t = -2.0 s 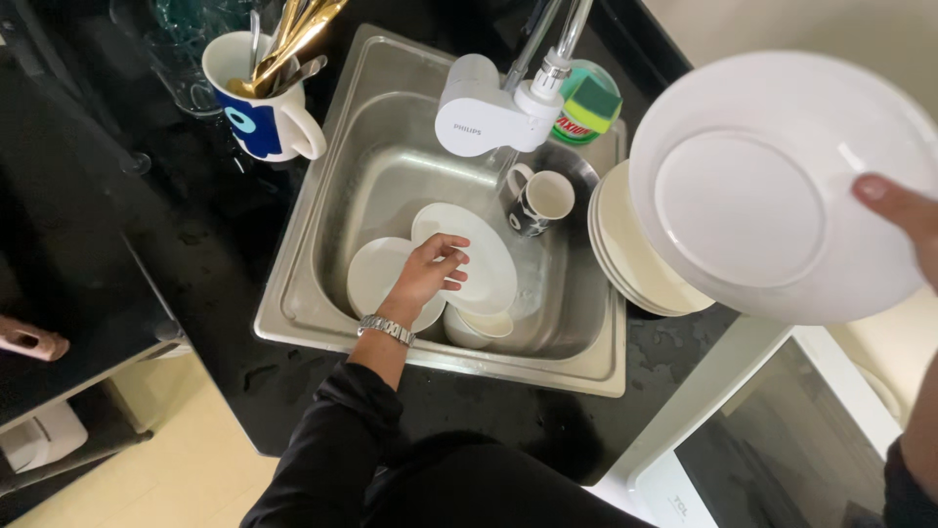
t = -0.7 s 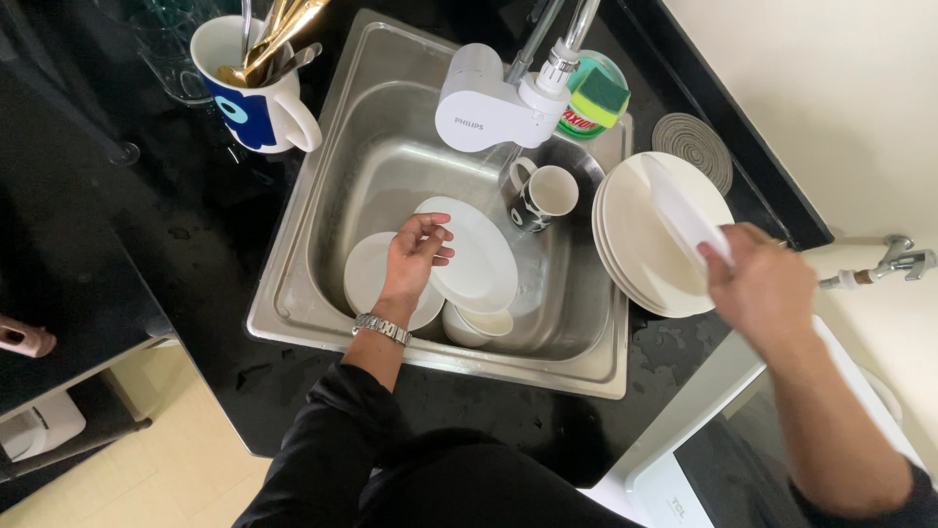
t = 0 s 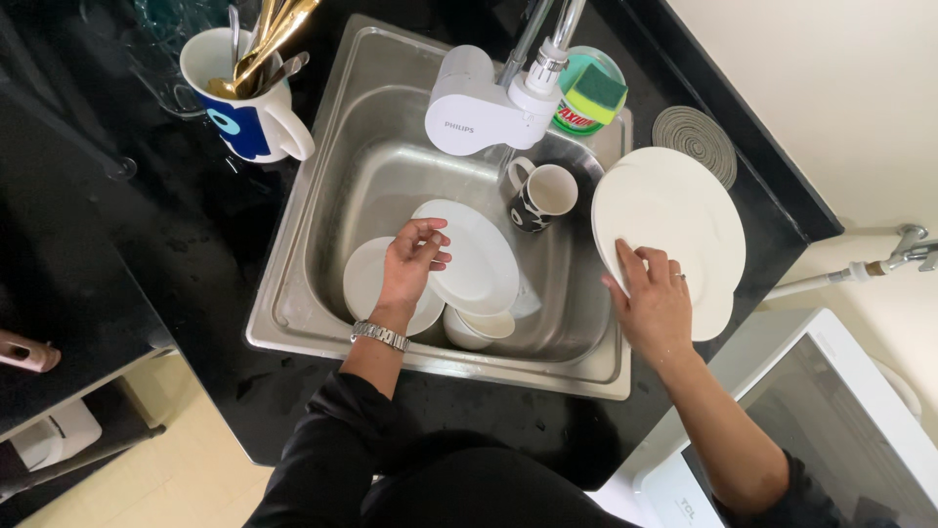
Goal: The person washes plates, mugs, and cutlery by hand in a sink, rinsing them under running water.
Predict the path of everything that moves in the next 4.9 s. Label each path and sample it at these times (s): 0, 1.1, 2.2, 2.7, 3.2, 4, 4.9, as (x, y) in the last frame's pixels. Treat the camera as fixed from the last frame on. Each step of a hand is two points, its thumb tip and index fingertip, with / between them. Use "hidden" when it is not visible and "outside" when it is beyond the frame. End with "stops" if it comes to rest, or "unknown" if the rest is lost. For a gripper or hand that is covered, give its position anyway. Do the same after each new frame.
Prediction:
left hand: (436, 236)/(442, 224) (390, 236)/(389, 218) (394, 254)/(401, 241) (395, 254)/(403, 242) (394, 260)/(402, 247) (414, 267)/(408, 246) (428, 253)/(405, 243)
right hand: (610, 281)/(623, 245) (557, 273)/(556, 250) (489, 168)/(474, 160) (498, 223)/(496, 219) (514, 275)/(516, 288) (510, 281)/(521, 282) (509, 282)/(518, 283)

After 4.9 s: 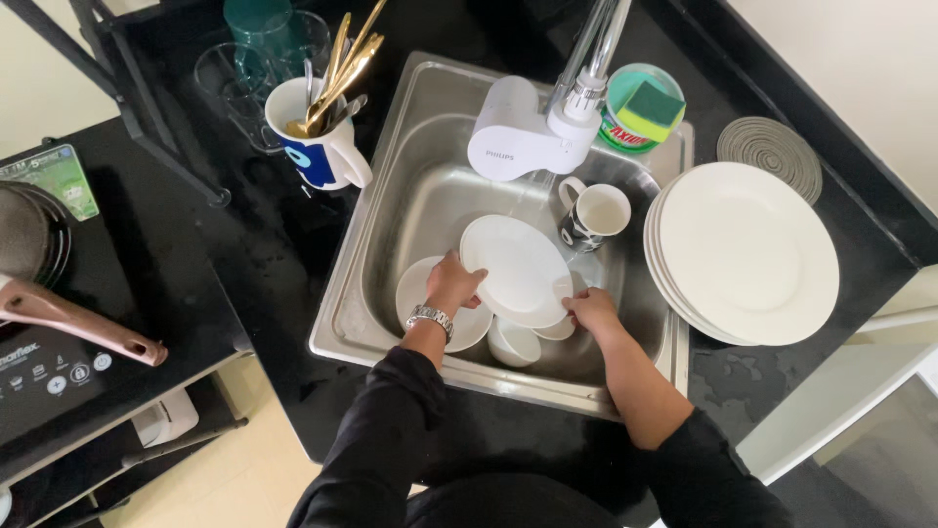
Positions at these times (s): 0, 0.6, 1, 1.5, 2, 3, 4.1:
small white plate: (516, 265) (499, 222) (500, 220) (502, 226) (502, 226) (506, 229) (508, 233)
shallow white bowl: (444, 305) (444, 305) (444, 305) (444, 305) (448, 303) (458, 274) (503, 234)
left hand: (480, 267)/(459, 257) (454, 222)/(446, 203) (451, 210)/(445, 192) (455, 215)/(448, 201) (429, 272)/(433, 260) (421, 252)/(422, 246) (476, 221)/(454, 200)
right hand: (563, 297)/(572, 298) (546, 258)/(557, 260) (540, 256)/(551, 258) (540, 260)/(551, 264) (537, 260)/(547, 261) (540, 260)/(553, 259) (545, 257)/(555, 264)

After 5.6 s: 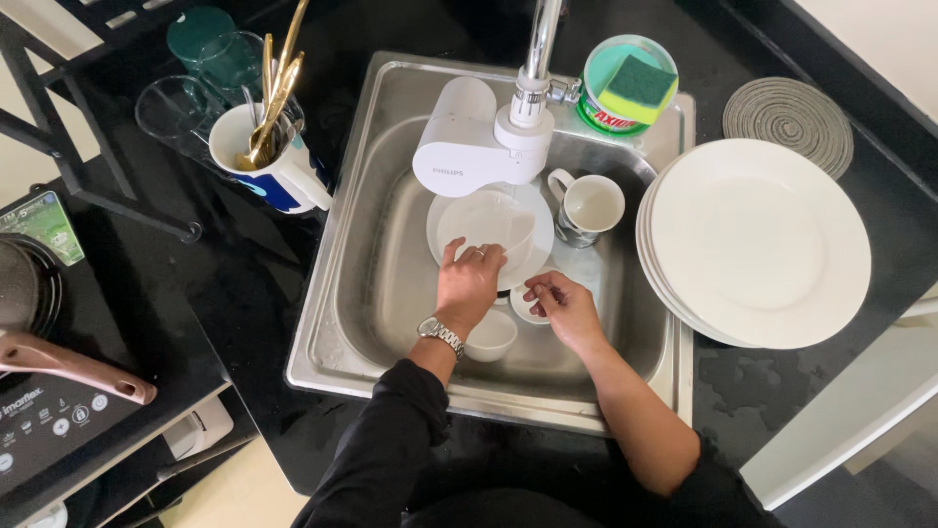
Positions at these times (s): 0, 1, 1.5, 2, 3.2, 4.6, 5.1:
shallow white bowl: (490, 239) (487, 245) (482, 236) (484, 238) (486, 220) (499, 225) (517, 223)
left hand: (503, 259)/(495, 256) (447, 243)/(456, 243) (440, 238)/(451, 236) (441, 243)/(451, 236) (467, 237)/(464, 236) (472, 254)/(459, 224) (472, 249)/(459, 226)
right hand: (537, 289)/(527, 287) (477, 214)/(473, 197) (502, 193)/(505, 188) (508, 236)/(513, 206) (531, 211)/(526, 206) (533, 225)/(535, 214) (537, 222)/(536, 218)

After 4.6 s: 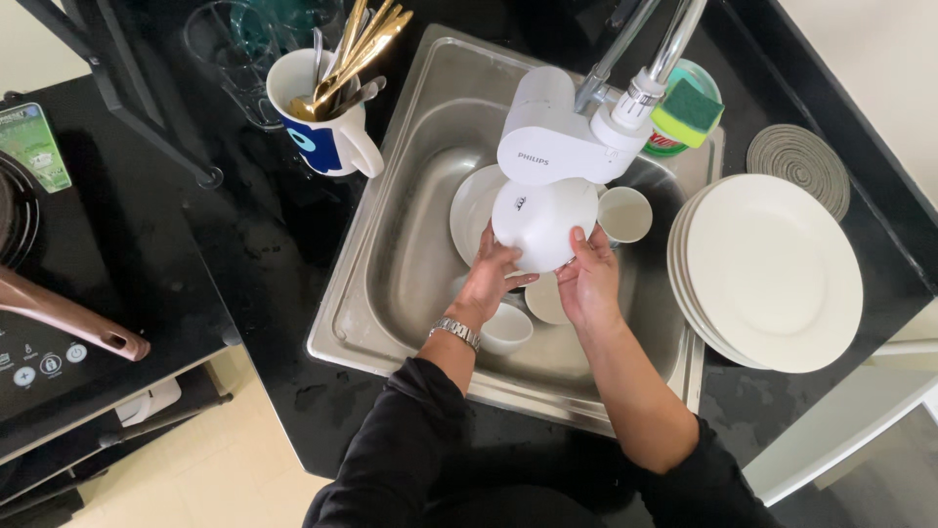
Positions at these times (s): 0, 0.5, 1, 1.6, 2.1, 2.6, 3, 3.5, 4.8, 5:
shallow white bowl: (544, 221) (561, 223) (539, 225) (537, 226) (536, 219) (567, 256) (543, 251) (496, 221) (501, 229) (514, 223)
left hand: (519, 246)/(498, 214) (514, 242)/(497, 216) (511, 247)/(494, 208) (509, 255)/(486, 195) (512, 251)/(496, 209) (520, 252)/(523, 244) (461, 226)/(484, 205) (441, 234)/(453, 221) (442, 214)/(452, 196) (453, 224)/(457, 209)
right hand: (578, 227)/(578, 216) (583, 224)/(582, 220) (532, 278)/(524, 275) (543, 267)/(534, 261) (579, 238)/(596, 220) (609, 264)/(610, 222) (575, 251)/(581, 227) (524, 192)/(543, 191) (512, 197)/(521, 201) (519, 191)/(538, 182)

